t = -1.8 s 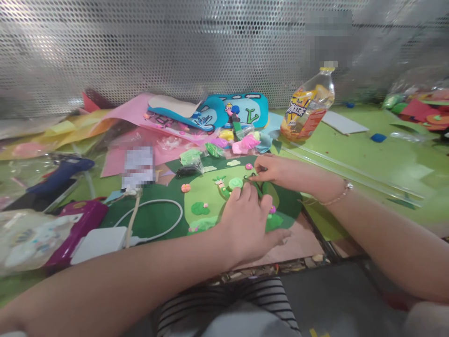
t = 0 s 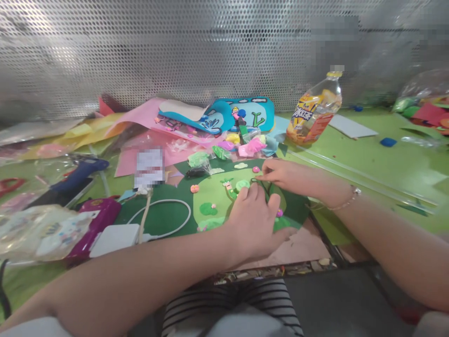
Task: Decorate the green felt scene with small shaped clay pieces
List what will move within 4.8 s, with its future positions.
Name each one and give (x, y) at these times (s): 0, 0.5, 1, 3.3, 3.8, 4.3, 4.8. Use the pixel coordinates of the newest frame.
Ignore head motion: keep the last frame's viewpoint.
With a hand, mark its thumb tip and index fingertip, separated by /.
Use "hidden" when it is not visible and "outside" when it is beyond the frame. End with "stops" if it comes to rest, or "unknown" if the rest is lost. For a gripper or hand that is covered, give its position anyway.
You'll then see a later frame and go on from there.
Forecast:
right hand: (268, 180)/(258, 184) (269, 179)/(259, 185) (271, 180)/(258, 186) (264, 167)/(258, 172) (260, 174)/(258, 174) (260, 172)/(257, 171) (260, 164)/(258, 169)

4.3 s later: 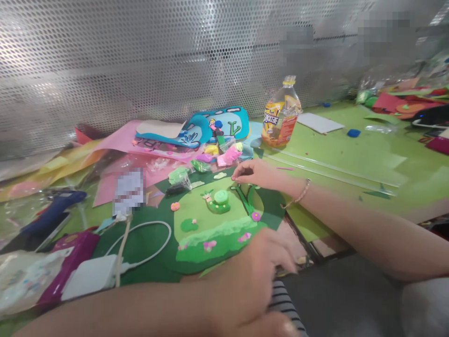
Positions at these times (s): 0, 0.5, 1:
left hand: (307, 315)/(298, 284) (311, 334)/(313, 323) outside/(312, 319)

